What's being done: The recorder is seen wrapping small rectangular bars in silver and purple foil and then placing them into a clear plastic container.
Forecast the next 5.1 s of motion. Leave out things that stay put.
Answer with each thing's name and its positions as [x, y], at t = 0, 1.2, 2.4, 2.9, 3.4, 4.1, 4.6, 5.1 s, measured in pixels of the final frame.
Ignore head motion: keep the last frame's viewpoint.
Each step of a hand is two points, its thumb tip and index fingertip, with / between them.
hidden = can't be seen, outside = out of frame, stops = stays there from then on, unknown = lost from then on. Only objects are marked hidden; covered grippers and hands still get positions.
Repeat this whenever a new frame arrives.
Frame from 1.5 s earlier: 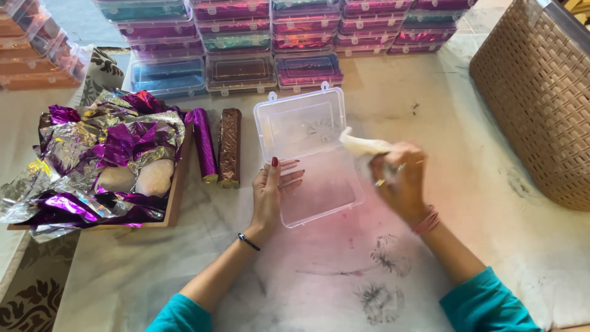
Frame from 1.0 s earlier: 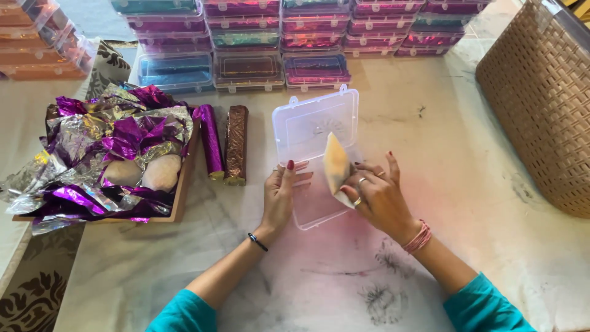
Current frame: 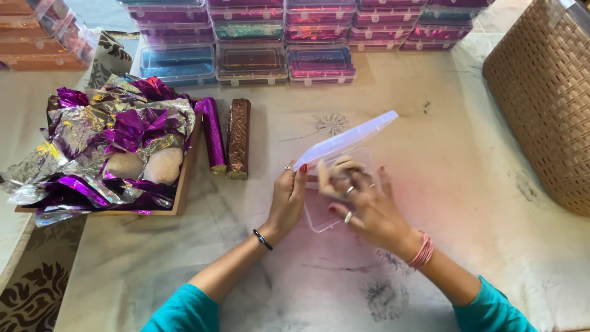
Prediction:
clear plastic hinged container: [339, 168] [340, 170] [355, 189] [349, 192] [345, 192] [341, 174] [374, 168] [333, 163]
cream wiping cloth: [337, 175] [336, 177] [368, 153] [338, 153] [356, 158] [388, 173] [409, 140] [349, 187]
left hand: [303, 167]/[316, 168] [302, 168]/[314, 166] [321, 179]/[319, 154] [326, 199]/[330, 176] [327, 195]/[325, 166] [364, 242]/[364, 178] [333, 184]/[346, 167] [300, 164]/[317, 151]
right hand: [332, 209]/[330, 182] [324, 212]/[327, 179] [368, 182]/[369, 171] [335, 202]/[339, 161] [347, 191]/[358, 159] [396, 212]/[399, 206] [441, 145]/[434, 132] [324, 234]/[314, 201]

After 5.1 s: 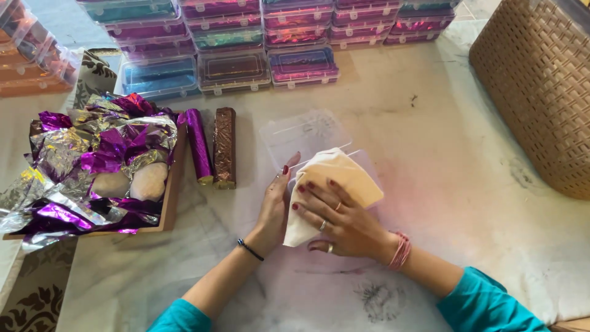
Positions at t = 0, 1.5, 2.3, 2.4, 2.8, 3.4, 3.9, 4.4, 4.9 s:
clear plastic hinged container: [318, 166] [285, 179] [328, 192] [327, 192] [323, 194] [308, 199] [241, 163] [293, 182] [312, 184]
cream wiping cloth: [334, 189] [309, 182] [320, 136] [318, 148] [320, 142] [335, 137] [423, 92] [419, 141] [419, 141]
left hand: [285, 168]/[302, 154] [300, 179]/[311, 165] [306, 187]/[319, 173] [305, 187]/[315, 182] [307, 190]/[318, 176] [304, 192]/[314, 168] [299, 174]/[300, 149] [320, 213]/[328, 187] [304, 208]/[313, 182]
right hand: [312, 238]/[299, 205] [329, 195]/[309, 174] [327, 145]/[325, 133] [315, 165]/[313, 148] [334, 161]/[327, 143] [350, 144]/[346, 117] [430, 104]/[435, 85] [365, 162]/[360, 144] [370, 132]/[381, 115]

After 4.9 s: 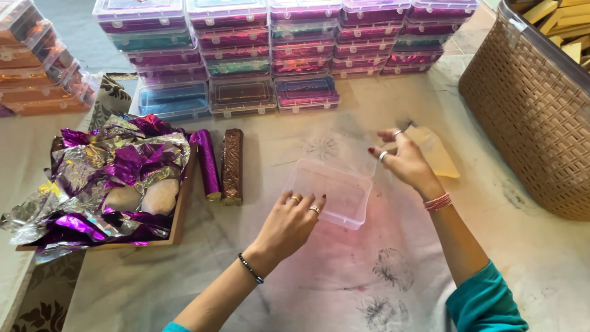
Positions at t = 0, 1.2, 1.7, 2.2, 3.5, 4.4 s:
brown foil-wrapped bar: [232, 166] [234, 161] [277, 158] [331, 177] [320, 229] [327, 205]
left hand: [313, 221]/[322, 194] [244, 179]/[223, 156] [273, 179]/[252, 144] [301, 196]/[303, 164] [312, 222]/[320, 207] [309, 236]/[287, 167]
right hand: [373, 147]/[384, 132] [319, 189]/[317, 163] [325, 173]/[301, 192] [371, 139]/[331, 165] [345, 225]/[332, 212] [342, 195]/[336, 194]

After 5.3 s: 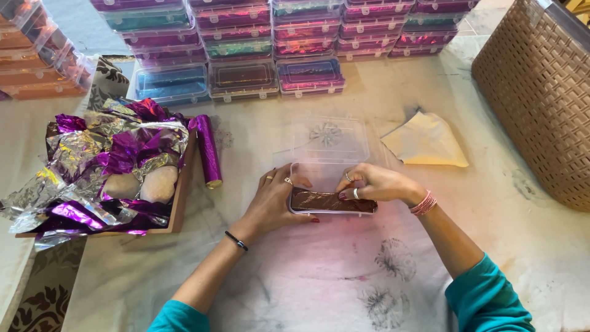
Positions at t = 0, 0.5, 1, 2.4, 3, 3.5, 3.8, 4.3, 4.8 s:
purple foil-wrapped bar: [208, 151] [207, 137] [240, 141] [353, 166] [329, 179] stops
left hand: [314, 223]/[307, 177] [234, 159]/[216, 140] [238, 156]/[226, 141] [306, 191]/[278, 138] [294, 178]/[286, 152] [296, 178]/[287, 153] [295, 178]/[286, 152] [314, 218]/[285, 148] [303, 196]/[286, 144]
right hand: [345, 198]/[338, 195] [342, 196]/[339, 195] [337, 177]/[329, 170] [371, 164]/[365, 154] [347, 179]/[340, 171] [347, 182]/[340, 169] [346, 182]/[341, 169] [383, 130]/[375, 126] [378, 142]/[375, 164]

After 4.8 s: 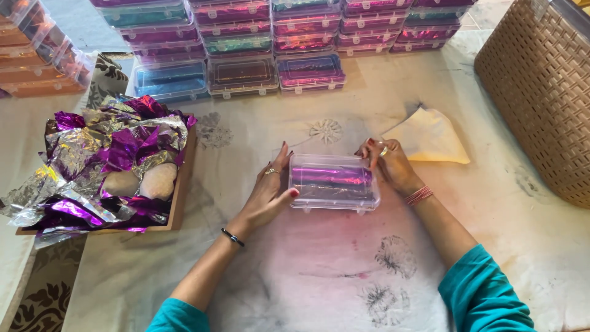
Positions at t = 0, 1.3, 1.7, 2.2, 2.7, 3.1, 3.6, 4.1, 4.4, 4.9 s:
clear plastic hinged container: [333, 183] [331, 181] [315, 164] [355, 120] [379, 82] [374, 70] [369, 67] stops
brown foil-wrapped bar: [333, 193] [331, 191] [309, 175] [352, 127] [375, 88] [374, 77] [369, 73] stops
purple foil-wrapped bar: [331, 175] [329, 174] [313, 161] [353, 115] [380, 75] [373, 66] [368, 61] stops
left hand: [301, 195]/[283, 142] [312, 214]/[304, 164] [303, 187]/[284, 153] [304, 186]/[269, 144] [305, 188]/[271, 146] [307, 190]/[274, 146] [309, 190]/[276, 147] [307, 188]/[278, 147] [302, 191]/[278, 152] [301, 194]/[281, 155]
right hand: [376, 140]/[374, 162] [350, 154]/[350, 155] [322, 196]/[308, 168] [365, 144]/[363, 124] [385, 101]/[383, 82] [372, 90]/[366, 79] [369, 86]/[367, 74] [363, 98]/[363, 81] [439, 50]/[450, 26] outside

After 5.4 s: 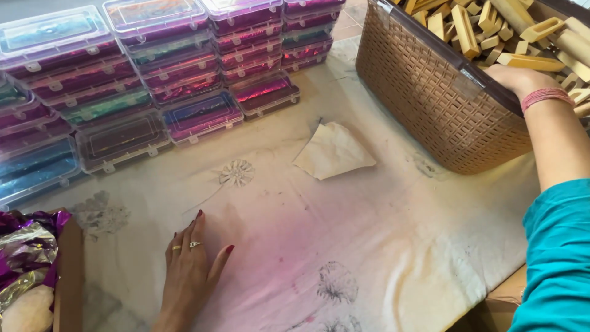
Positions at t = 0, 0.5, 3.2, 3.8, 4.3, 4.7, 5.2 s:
cream wiping cloth: [333, 152] [333, 152] [333, 152] [333, 152] [333, 152] [333, 152] [313, 159]
slotted pale wooden bar: hidden [358, 130] [210, 274] [161, 252] [142, 241] [151, 228] [147, 234]
slotted pale wooden bar: hidden hidden [486, 48] [224, 232] [233, 217] [230, 230] [233, 228]
left hand: [229, 249]/[197, 216] [237, 254]/[227, 217] [210, 251]/[198, 232] [152, 234]/[120, 217] [129, 240]/[90, 251] [152, 242]/[147, 236] [218, 252]/[192, 224]
right hand: [470, 71]/[474, 86] [333, 176]/[345, 168] [489, 54]/[499, 56] [249, 250]/[243, 248] [269, 227]/[255, 226] [265, 231]/[250, 234] [318, 165]/[330, 136]

